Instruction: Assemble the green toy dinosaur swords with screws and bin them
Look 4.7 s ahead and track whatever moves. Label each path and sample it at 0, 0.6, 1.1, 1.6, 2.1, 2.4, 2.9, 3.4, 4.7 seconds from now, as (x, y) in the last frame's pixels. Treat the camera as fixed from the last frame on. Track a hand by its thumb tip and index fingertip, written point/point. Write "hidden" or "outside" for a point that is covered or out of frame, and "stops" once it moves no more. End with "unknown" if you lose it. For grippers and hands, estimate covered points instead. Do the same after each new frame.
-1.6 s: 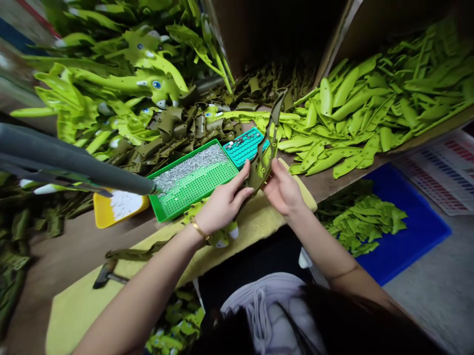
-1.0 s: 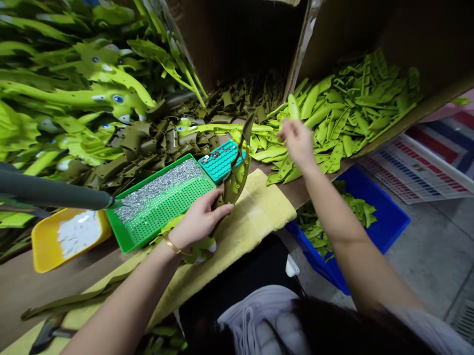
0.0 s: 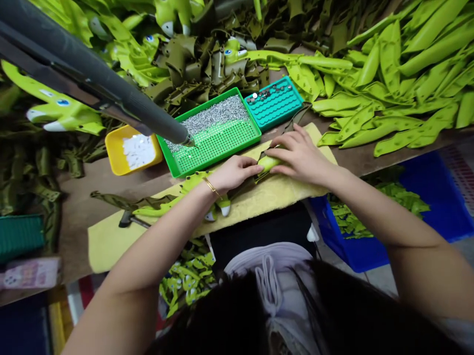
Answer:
green dinosaur toy sword with olive frame: (210, 193) (206, 191) (214, 190) (230, 187) (231, 191) (227, 198) (201, 194) (181, 198) (180, 199)
lime green curved cover piece: (271, 161) (272, 152) (285, 161) (319, 156) (301, 146) (294, 163) (266, 180) (215, 185) (223, 175)
gray electric screwdriver: (85, 79) (85, 79) (85, 79) (85, 79) (85, 79) (85, 79) (85, 79) (126, 36) (282, 131)
left hand: (269, 168)/(260, 176) (266, 174)/(260, 172) (270, 184)/(258, 177) (293, 170)/(268, 170) (279, 165)/(263, 166) (271, 176)/(260, 175) (265, 186)/(254, 170) (230, 194)/(227, 183) (230, 192)/(228, 181)
right hand: (272, 170)/(268, 152) (276, 156)/(279, 150) (291, 141)/(296, 158) (308, 133)/(301, 154) (256, 168)/(263, 181) (266, 174)/(268, 181) (271, 159)/(283, 171) (106, 93)/(129, 80) (245, 147)/(250, 128)

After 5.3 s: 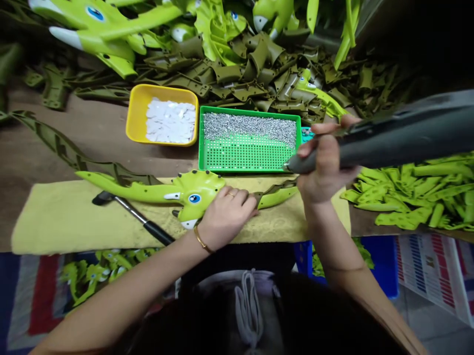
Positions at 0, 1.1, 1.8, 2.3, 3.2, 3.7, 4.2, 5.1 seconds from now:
green dinosaur toy sword with olive frame: (203, 197) (203, 196) (203, 196) (202, 197) (202, 196) (200, 198) (203, 199) (221, 200)
lime green curved cover piece: (278, 197) (270, 200) (266, 201) (266, 202) (266, 200) hidden hidden hidden
gray electric screwdriver: (393, 136) (337, 233) (288, 131) (300, 126) (297, 123) (263, 129) (270, 247) (289, 82)
left hand: (256, 210)/(251, 202) (249, 208)/(245, 200) (248, 208)/(245, 199) (248, 209)/(245, 199) (247, 210)/(245, 199) (183, 221)/(179, 214) (192, 218)/(183, 217) (209, 217)/(203, 217)
right hand: (325, 141)/(339, 118) (282, 225)/(298, 205) (242, 142)/(253, 126) (248, 141)/(261, 116) (245, 147)/(260, 122) (220, 142)/(233, 122) (224, 245)/(240, 196) (244, 92)/(258, 86)

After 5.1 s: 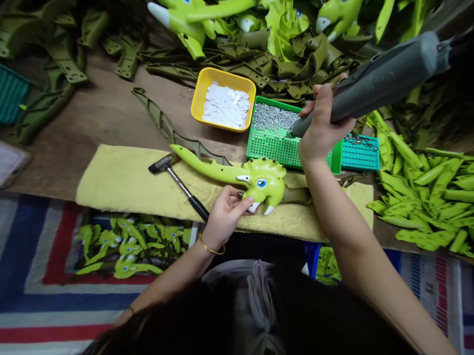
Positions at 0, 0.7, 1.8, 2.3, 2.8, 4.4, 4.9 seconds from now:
gray electric screwdriver: (370, 84) (380, 152) (345, 72) (338, 120) (325, 200) (318, 158) (328, 71)
left hand: (257, 197)/(243, 197) (257, 197)/(243, 197) (256, 199)/(244, 195) (262, 210)/(244, 196) (264, 210)/(245, 196) (264, 210)/(255, 200) (218, 172)/(195, 165)
right hand: (326, 87)/(330, 83) (351, 152)/(377, 116) (311, 75)/(325, 61) unknown

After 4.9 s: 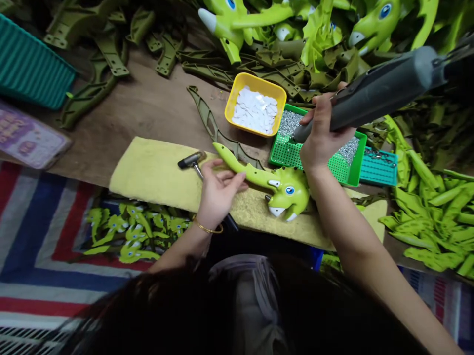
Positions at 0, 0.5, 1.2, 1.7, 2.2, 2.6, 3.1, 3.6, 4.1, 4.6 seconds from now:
green dinosaur toy sword with olive frame: (292, 192) (295, 198) (287, 197) (299, 201) (300, 201) (294, 201) (294, 202) (302, 203) (291, 204) (294, 203)
lime green curved cover piece: (353, 210) (353, 212) (346, 215) (360, 214) (363, 214) (351, 216) (354, 217) (362, 212) (348, 219) (353, 222)
gray electric screwdriver: (370, 94) (386, 143) (368, 183) (381, 101) (350, 88) (353, 163) (364, 151) (363, 85) (309, 122) (298, 115)
left hand: (246, 174)/(223, 165) (253, 171)/(236, 167) (253, 173)/(237, 168) (257, 175)/(241, 172) (259, 178)/(244, 173) (259, 177)/(245, 171) (261, 180)/(246, 172) (247, 168)/(237, 167) (253, 173)/(240, 171) (248, 172)/(236, 169)
right hand: (319, 103)/(322, 89) (338, 146)/(360, 100) (299, 194)/(323, 150) (328, 110)/(354, 89) (302, 102)/(309, 82) (311, 171)/(331, 134) (300, 154)/(326, 112) (313, 92)/(322, 86) (245, 143)/(259, 104) (233, 148)/(241, 117)

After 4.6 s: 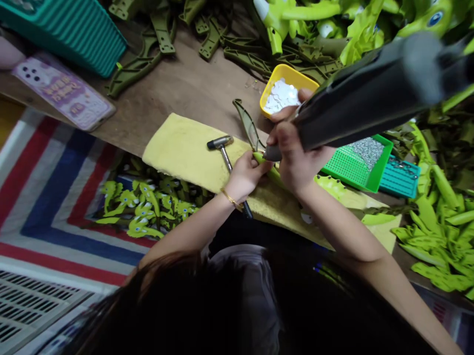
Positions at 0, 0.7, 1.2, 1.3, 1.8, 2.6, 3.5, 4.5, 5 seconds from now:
green dinosaur toy sword with olive frame: (315, 195) (321, 207) (124, 223) (130, 207) (172, 188) (194, 173) (174, 222) (188, 205) (193, 208)
lime green curved cover piece: (377, 219) (409, 224) (199, 118) (172, 90) (198, 42) (202, 7) (209, 150) (220, 138) (224, 140)
gray electric screwdriver: (355, 101) outside outside stops
small hammer with black handle: (231, 172) (231, 172) (231, 172) (231, 172) (231, 172) (231, 172) (243, 171) (235, 176) (229, 189)
left hand: (274, 160)/(261, 156) (304, 210)/(300, 188) (130, 250)/(95, 236) (142, 239)/(118, 224) (170, 225)/(168, 209) (196, 211)/(197, 202) (172, 244)/(150, 234) (185, 224)/(174, 217) (190, 226)/(172, 214)
right hand: (289, 124)/(292, 100) (471, 153)/(471, 142) (319, 99)/(316, 88) (298, 103)/(298, 98) (261, 127)/(260, 125) (215, 210)/(222, 199) (264, 206)/(256, 182) (257, 212)/(244, 190) (247, 224)/(238, 204)

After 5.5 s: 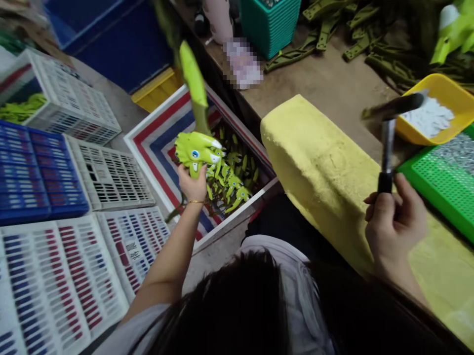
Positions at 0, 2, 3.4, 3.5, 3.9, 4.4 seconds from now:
small hammer with black handle: (387, 158) (320, 144) stops

